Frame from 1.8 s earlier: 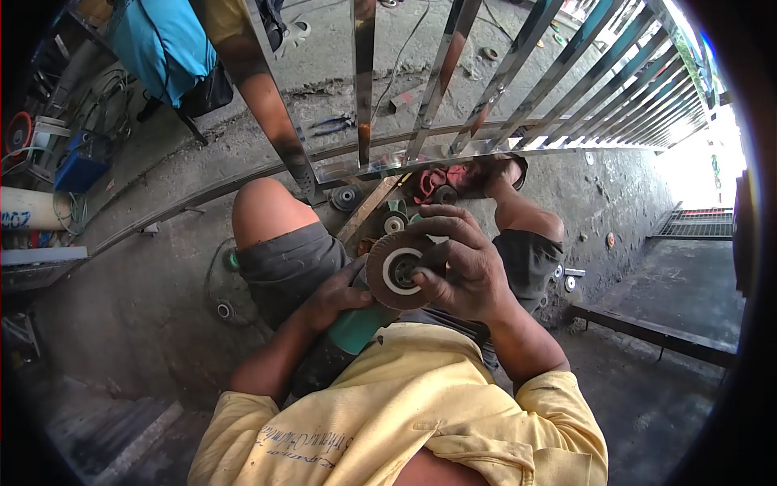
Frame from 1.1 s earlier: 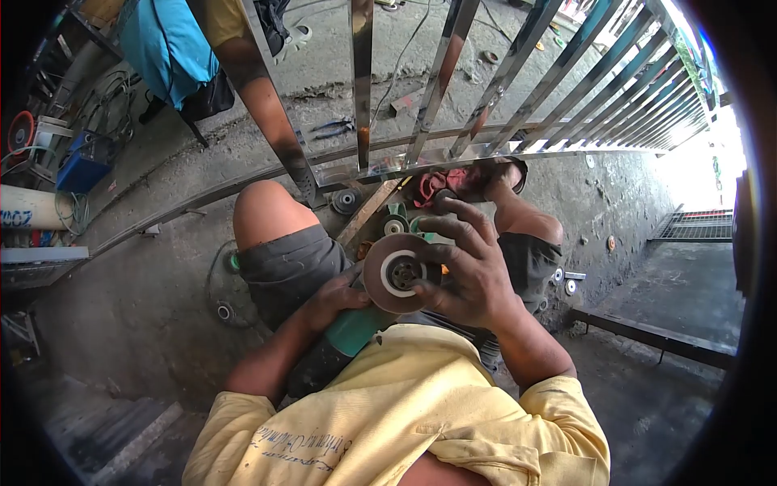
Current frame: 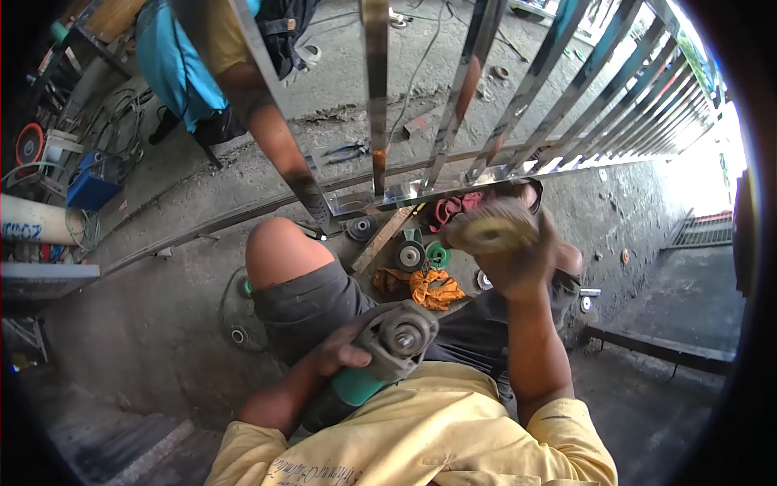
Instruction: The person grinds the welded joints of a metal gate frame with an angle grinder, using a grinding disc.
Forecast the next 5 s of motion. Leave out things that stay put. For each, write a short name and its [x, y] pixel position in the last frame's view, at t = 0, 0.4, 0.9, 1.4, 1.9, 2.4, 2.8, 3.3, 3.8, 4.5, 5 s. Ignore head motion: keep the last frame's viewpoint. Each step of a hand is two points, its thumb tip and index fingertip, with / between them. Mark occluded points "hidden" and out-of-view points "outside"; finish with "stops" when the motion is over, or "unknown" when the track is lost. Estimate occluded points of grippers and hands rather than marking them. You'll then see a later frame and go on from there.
green angle grinder with metal head: [381, 358] [345, 346] [377, 310] [386, 305] [372, 316] [368, 352] [374, 348] [370, 360] stops
brown flap disc with pale backing: [489, 231] [441, 245] [457, 249] stops
grey abrasive disc with white hub: [410, 255] [410, 255] [410, 255] [410, 255] [405, 237] [395, 295] [387, 315] [398, 305] [414, 306] [417, 313] [424, 310]
left hand: [360, 363]/[405, 314] [307, 354]/[374, 303] [358, 310]/[384, 284] [372, 301]/[389, 283] [355, 315]/[385, 290] [368, 322]/[389, 301] [371, 327]/[396, 310] [372, 335]/[395, 298] [377, 339]/[405, 309] stops
right hand: [531, 200]/[491, 200] [442, 245]/[444, 235] [453, 245]/[453, 253] [437, 240]/[442, 244] [399, 242]/[405, 233] [406, 345]/[386, 324] [429, 357]/[427, 322] [421, 343]/[398, 319] [430, 337]/[419, 319] [435, 339]/[425, 318] [421, 350]/[428, 332]

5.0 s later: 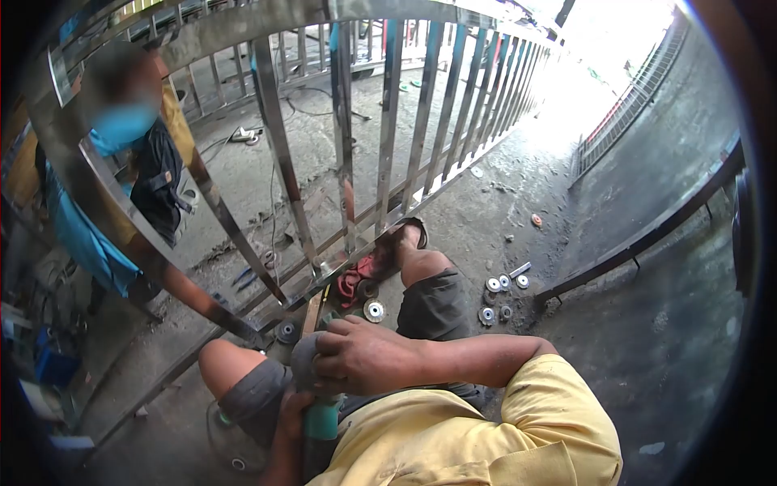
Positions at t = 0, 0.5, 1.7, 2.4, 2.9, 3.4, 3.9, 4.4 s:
green angle grinder with metal head: [321, 416] [323, 416] [322, 416] [322, 417] [326, 409] [327, 411] [314, 415] [311, 331]
grey abrasive disc with white hub: [316, 360] [316, 361] [326, 365] [327, 367] [344, 351] [329, 373] [303, 367] [295, 259]
left hand: [308, 398]/[325, 372] [310, 396]/[326, 369] [316, 398]/[321, 365] [312, 399]/[312, 366] [319, 396]/[319, 362] [322, 395]/[327, 365] [301, 392]/[304, 362] [251, 292]/[256, 270]
right hand: [326, 386]/[325, 373] [332, 393]/[330, 380] [346, 395]/[342, 388] [355, 378]/[341, 348] [373, 386]/[386, 365] [336, 398]/[303, 368] [298, 399]/[263, 359] [319, 336]/[291, 337]

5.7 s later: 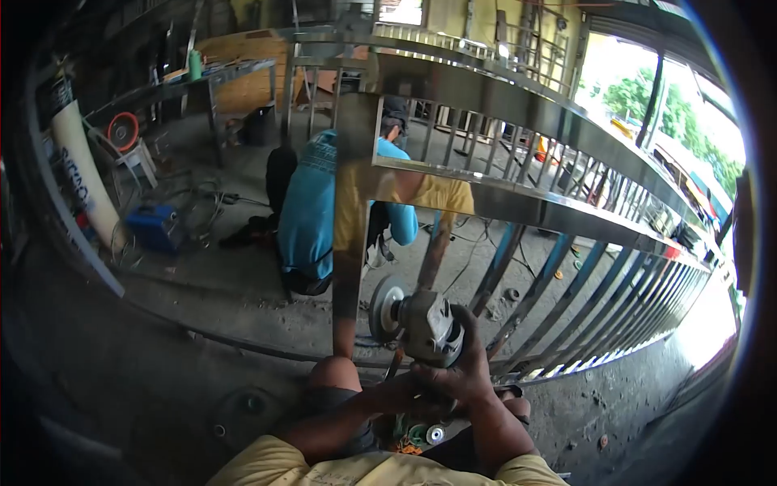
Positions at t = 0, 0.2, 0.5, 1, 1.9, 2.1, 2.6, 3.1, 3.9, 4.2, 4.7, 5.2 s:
green angle grinder with metal head: [427, 334] [402, 293] [389, 265] [379, 261] [368, 261] [369, 233] [371, 234] [365, 237] [361, 242] [357, 233] [354, 228] [360, 215]
grey abrasive disc with white hub: [387, 309] [366, 259] [356, 233] [352, 225] [345, 223] [344, 192] [345, 192] [341, 197] [337, 204] [333, 196] [333, 194] [336, 180]
left hand: [432, 411]/[439, 404] [423, 365]/[426, 356] [414, 306]/[424, 275] [405, 310]/[412, 269] [402, 290]/[392, 236] [396, 280]/[393, 231] [396, 281]/[395, 234] [395, 277]/[393, 233] [388, 279]/[385, 233] [381, 275]/[383, 231] [377, 274]/[379, 231] [376, 267]/[380, 225]
right hand: [412, 373]/[451, 308] [381, 332]/[428, 261] [391, 301]/[409, 228] [393, 294]/[399, 219] [392, 292]/[394, 219] [389, 266]/[397, 187] [389, 265]/[398, 189] [389, 266]/[397, 188] [387, 271]/[390, 193] [384, 268]/[387, 190] [385, 263]/[386, 184] [387, 249]/[392, 168]

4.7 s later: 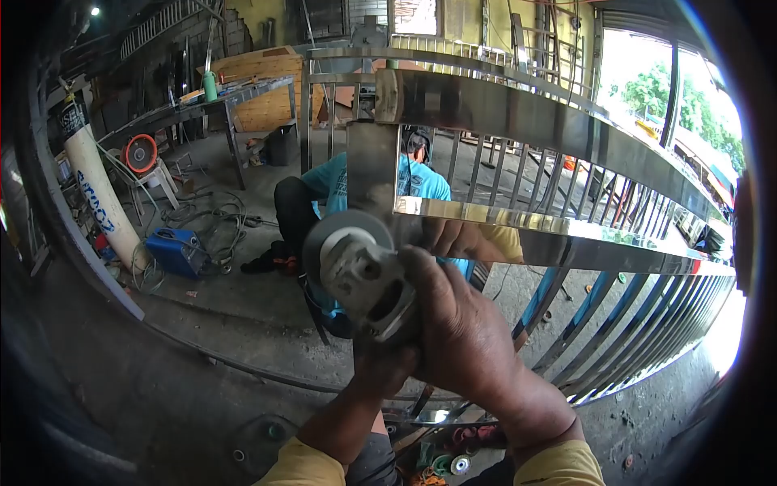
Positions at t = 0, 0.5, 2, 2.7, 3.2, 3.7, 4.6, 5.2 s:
green angle grinder with metal head: [375, 292] [382, 278] [396, 299] [398, 316] [404, 310] [412, 293] [417, 303] [415, 311]
grey abrasive disc with white hub: [348, 252] [351, 235] [365, 252] [370, 271] [374, 265] [379, 246] [383, 254] [383, 263]
left hand: [402, 348]/[405, 284] [402, 339]/[407, 278] [429, 352]/[419, 292] [433, 364]/[427, 302] [442, 361]/[439, 310] [442, 357]/[442, 312] [444, 362]/[443, 318] [444, 366]/[445, 321]
right hand: [412, 335]/[412, 245] [414, 322]/[419, 228] [421, 338]/[434, 253] [424, 350]/[441, 268] [430, 350]/[446, 270] [431, 337]/[457, 251] [432, 341]/[459, 262] [436, 348]/[461, 271]

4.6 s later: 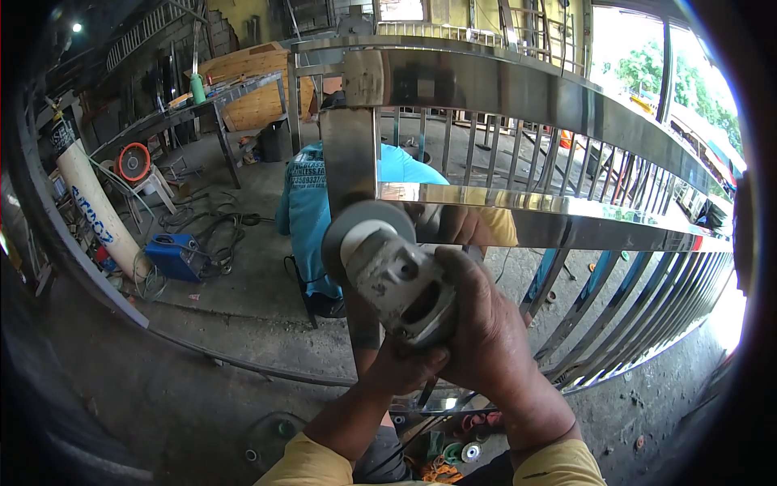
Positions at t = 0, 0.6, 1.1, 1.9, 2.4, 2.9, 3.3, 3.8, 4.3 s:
green angle grinder with metal head: [408, 294] [407, 302] [407, 289] [390, 319] [391, 299] [391, 310] [386, 316] [382, 297] [384, 277]
grey abrasive disc with white hub: [369, 244] [370, 253] [369, 238] [357, 277] [355, 252] [355, 269] [352, 275] [348, 256] [346, 237]
left hand: [441, 353]/[438, 306] [441, 357]/[441, 310] [440, 347]/[438, 298] [432, 360]/[430, 307] [432, 352]/[428, 299] [426, 363]/[422, 296] [419, 370]/[421, 302] [418, 353]/[416, 286] [419, 339]/[411, 275]
right hand: [424, 333]/[446, 248] [430, 341]/[449, 258] [430, 328]/[448, 243] [420, 347]/[425, 273] [415, 336]/[427, 253] [418, 346]/[423, 267] [414, 351]/[423, 278] [413, 336]/[419, 250] [408, 323]/[419, 234]

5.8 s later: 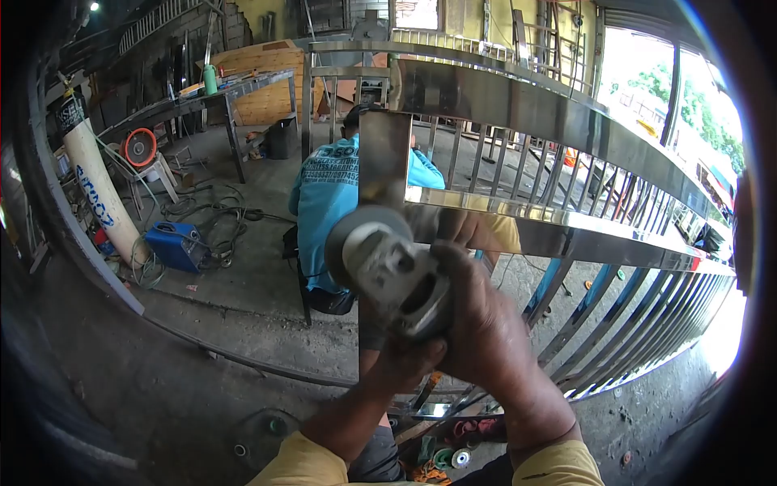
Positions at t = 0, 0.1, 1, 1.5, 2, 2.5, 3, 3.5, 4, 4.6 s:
green angle grinder with metal head: [407, 287] [403, 306] [411, 309] [421, 300] [427, 283] [416, 275] [426, 343] [405, 286] [409, 269] [398, 296]
grey abrasive disc with white hub: [369, 247] [366, 270] [378, 270] [386, 255] [392, 238] [379, 233] [394, 309] [377, 248] [380, 229] [369, 258]
left hand: [444, 345]/[436, 284] [441, 353]/[434, 290] [444, 359]/[440, 303] [449, 350]/[448, 306] [454, 343]/[450, 289] [444, 333]/[443, 284] [450, 388]/[453, 348] [444, 341]/[442, 290] [439, 334]/[426, 275] [424, 347]/[416, 281]
right hand: [421, 327]/[445, 246] [420, 340]/[442, 263] [424, 346]/[450, 275] [426, 342]/[462, 269] [438, 321]/[469, 243] [431, 316]/[460, 233] [442, 376]/[460, 311] [433, 330]/[446, 247] [433, 315]/[458, 225] [423, 336]/[442, 264]

